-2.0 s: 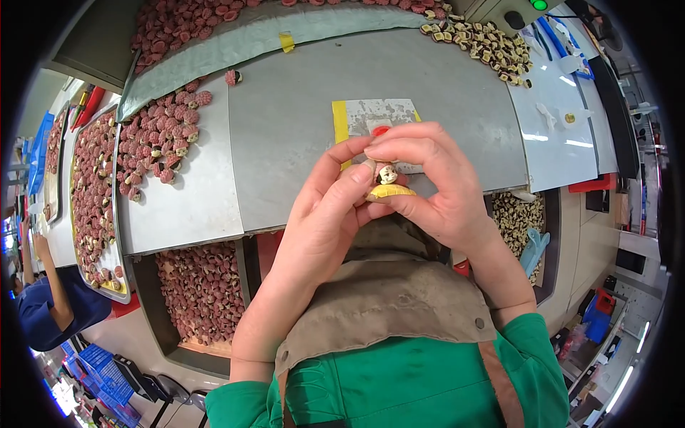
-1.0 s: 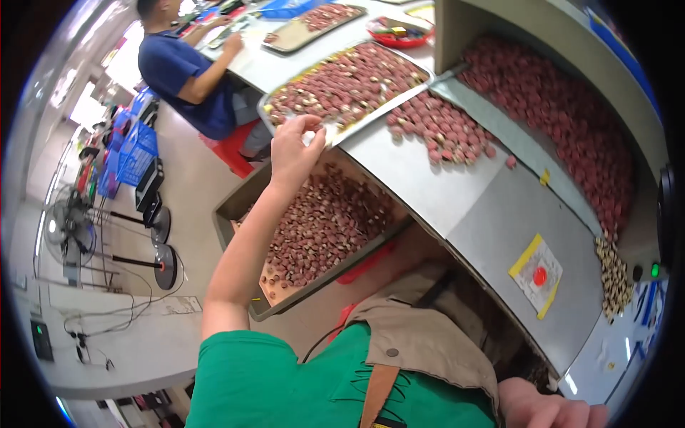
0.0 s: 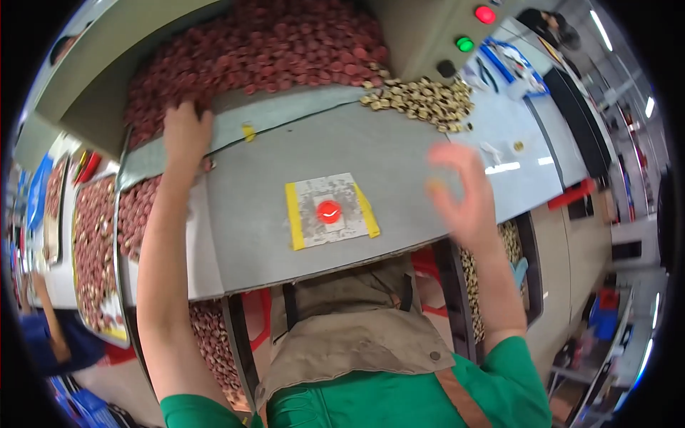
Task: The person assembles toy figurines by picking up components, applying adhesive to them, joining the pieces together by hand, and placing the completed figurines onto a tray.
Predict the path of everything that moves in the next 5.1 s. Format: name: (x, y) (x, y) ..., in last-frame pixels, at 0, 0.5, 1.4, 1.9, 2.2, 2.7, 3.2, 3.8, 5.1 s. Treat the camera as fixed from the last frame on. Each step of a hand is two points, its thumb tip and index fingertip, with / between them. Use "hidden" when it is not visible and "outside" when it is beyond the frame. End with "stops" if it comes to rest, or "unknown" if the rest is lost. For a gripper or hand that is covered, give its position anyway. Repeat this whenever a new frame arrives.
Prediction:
pink toy cap: hidden (198, 116) (251, 169) (295, 211) (289, 212) (288, 214) (285, 217) (296, 220) (322, 227)
cream and brown toy head: hidden hidden hidden (387, 180) (391, 180) (379, 183) (326, 214) (335, 205) (325, 231)
left hand: (206, 111)/(197, 96) (207, 114)/(201, 103) (250, 202)/(257, 181) (280, 216)/(291, 191) (271, 219)/(284, 192) (270, 219)/(286, 195) (269, 224)/(280, 201) (278, 223)/(293, 202) (327, 240)/(307, 201)
right hand: (442, 188)/(446, 161) (468, 93)/(468, 91) (424, 157)/(426, 146) (399, 191)/(395, 180) (404, 192)/(403, 176) (391, 188)/(386, 176) (343, 217)/(329, 204) (341, 216)/(333, 199) (323, 240)/(320, 223)

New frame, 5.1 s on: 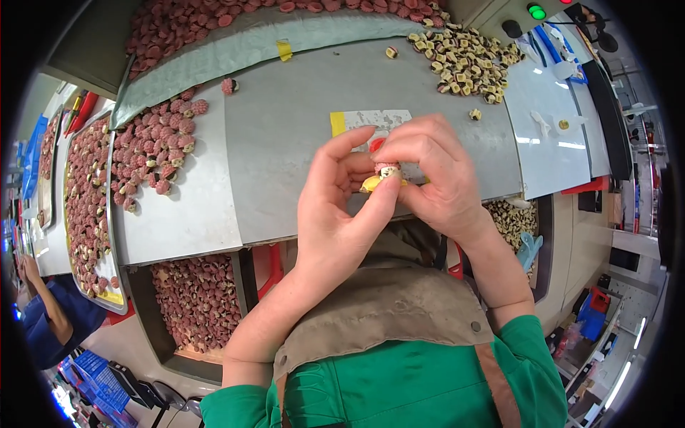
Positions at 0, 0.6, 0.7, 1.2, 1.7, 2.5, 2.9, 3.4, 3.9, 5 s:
pink toy cap: (385, 166) (93, 286) hidden hidden hidden hidden hidden hidden hidden hidden
cream and brown toy head: (389, 172) (95, 289) hidden hidden hidden hidden hidden hidden hidden hidden
pink toy cap: hidden hidden hidden hidden (283, 3) (320, 79) (349, 148) (341, 149) (342, 148) (361, 156)
cream and brown toy head: (475, 114) hidden hidden hidden (463, 134) (453, 132) (446, 138) (394, 150) (381, 153) (373, 157)
left hand: (393, 184)/(365, 132) (93, 271)/(90, 269) (94, 259)/(89, 253) (303, 22)/(298, 18) (301, 5)/outside (327, 136)/(334, 113) (329, 149)/(348, 123) (324, 155)/(336, 122) (324, 158)/(336, 123) (356, 166)/(360, 139)
right hand: (382, 183)/(386, 161) (474, 119)/(469, 103) (481, 123)/(476, 106) (482, 131)/(483, 119) (464, 143)/(464, 125) (452, 141)/(455, 124) (458, 146)/(450, 124) (417, 155)/(408, 136) (400, 160)/(385, 145) (377, 173)/(379, 145)

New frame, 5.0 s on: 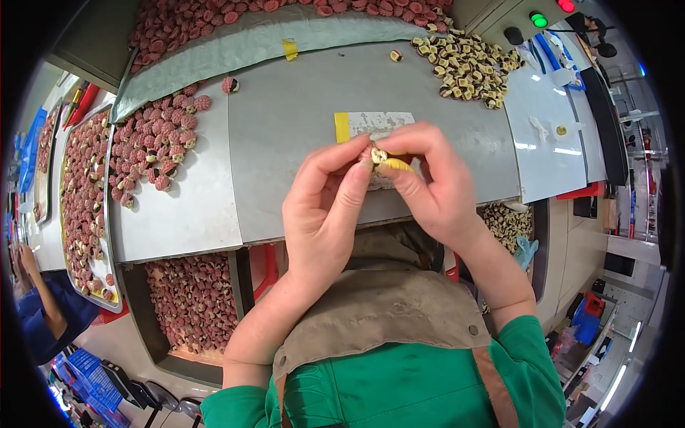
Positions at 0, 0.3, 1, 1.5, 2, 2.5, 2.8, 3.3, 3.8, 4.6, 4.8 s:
pink toy cap: (366, 156) (368, 162) (384, 168) (384, 170) hidden hidden hidden hidden hidden hidden hidden
cream and brown toy head: (379, 156) (379, 162) (386, 175) (376, 166) hidden hidden hidden hidden hidden hidden hidden
cream and brown toy head: (395, 56) (395, 56) (395, 56) (395, 56) (395, 56) (395, 56) (395, 56) (395, 56) (401, 83) (444, 117) (443, 118)
left hand: (361, 165)/(365, 139) (361, 161)/(367, 136) (388, 184)/(363, 125) (367, 156)/(372, 127) (205, 207)/(188, 181) (108, 197)/(99, 181) (337, 47)/(333, 33) (226, 57)/(221, 48) (270, 15)/(265, 7) outside outside
right hand: (381, 173)/(384, 146) (380, 180)/(388, 146) (381, 181)/(386, 160) (387, 192)/(386, 157) (415, 180)/(398, 152) (474, 137)/(466, 120) (449, 82)/(441, 63) (421, 88)/(409, 66) (418, 97)/(411, 81) (462, 134)/(456, 122) (461, 144)/(451, 132)

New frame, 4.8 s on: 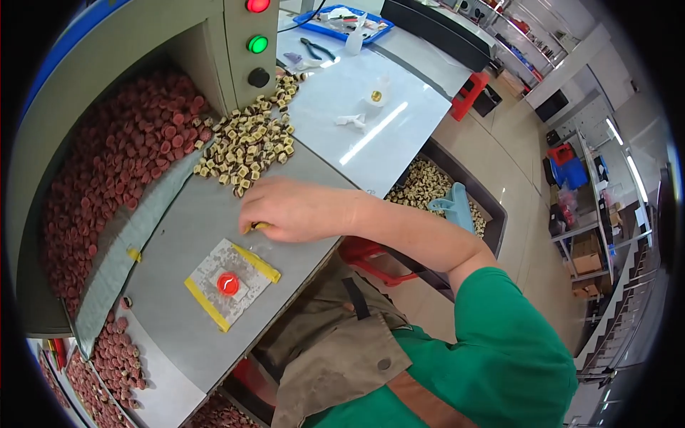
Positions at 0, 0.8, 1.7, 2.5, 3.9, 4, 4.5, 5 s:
pink toy cap: hidden hidden (175, 321) (180, 320) (209, 313) (206, 318) hidden hidden
cream and brown toy head: (240, 224) (240, 228) (230, 256) (220, 292) (219, 312) (215, 317) hidden hidden
left hand: outside (162, 376)/(169, 371) (167, 333)/(164, 305) (170, 334)/(170, 304) (216, 324)/(178, 294) (213, 328)/(178, 301) outside (103, 271)/(96, 267)
right hand: (264, 234)/(251, 232) (251, 235)/(238, 227) (237, 259)/(222, 252) (227, 287)/(210, 292) (214, 328)/(203, 316) (212, 328)/(199, 318) (253, 206)/(241, 197) (249, 208)/(233, 196)

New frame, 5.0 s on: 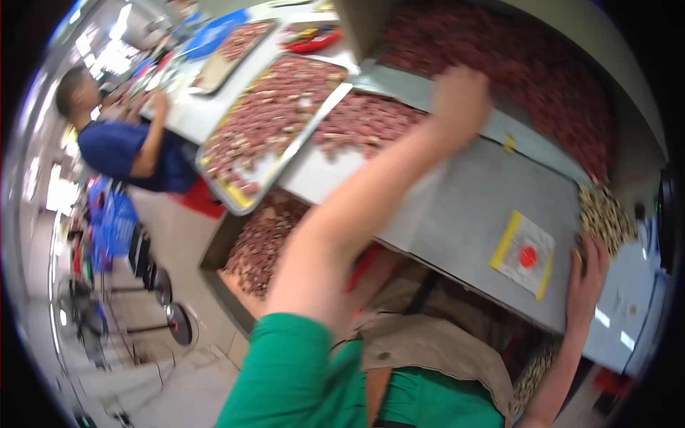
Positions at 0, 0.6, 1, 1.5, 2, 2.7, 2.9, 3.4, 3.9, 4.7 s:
pink toy cap: hidden hidden hidden hidden hidden (533, 232) (526, 245) (521, 235) stops
cream and brown toy head: hidden hidden hidden hidden hidden (570, 250) (568, 252) (568, 251) (541, 256) (533, 257)
left hand: (478, 105)/(475, 94) (557, 251)/(572, 250) unknown
right hand: (581, 257)/(587, 239) (579, 258)/(584, 244) (578, 260)/(584, 248) (575, 260)/(581, 247) (575, 262)/(582, 251) (567, 258)/(570, 245) (561, 260)/(567, 244) (570, 261)/(576, 249) (546, 270)/(549, 254) (540, 269)/(540, 255)

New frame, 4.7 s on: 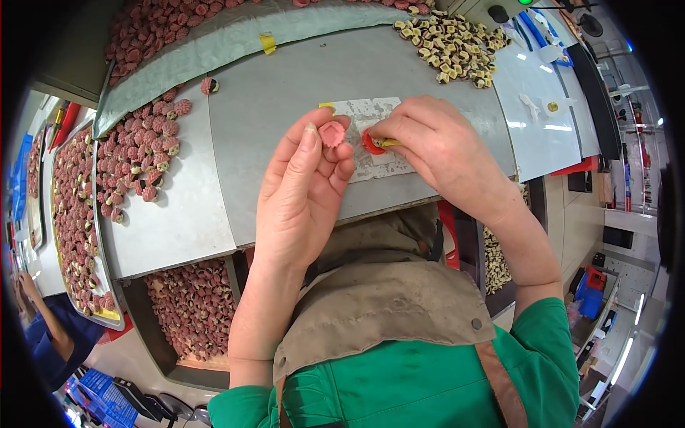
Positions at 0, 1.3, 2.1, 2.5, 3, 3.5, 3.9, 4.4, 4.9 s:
pink toy cap: (332, 134) (356, 145) (380, 158) (236, 172) hidden hidden hidden hidden hidden
cream and brown toy head: (378, 141) (368, 145) (384, 164) (243, 168) hidden hidden hidden hidden hidden
pink toy cap: hidden hidden hidden hidden hidden hidden hidden (307, 110) (332, 142)
left hand: (302, 135)/(326, 110) (348, 157)/(350, 129) (388, 175)/(351, 115) (236, 181)/(219, 157) (100, 227)/(84, 217) (284, 21)/(275, 19) (262, 23)/(261, 23) (318, 110)/(312, 87) (310, 147)/(326, 117)
right hand: (399, 147)/(385, 133) (373, 167)/(381, 137) (377, 166)/(381, 149) (429, 127)/(425, 90) (450, 87)/(443, 71) (450, 88)/(446, 76) (446, 101)/(445, 84) (435, 108)/(427, 93) (446, 107)/(435, 85)

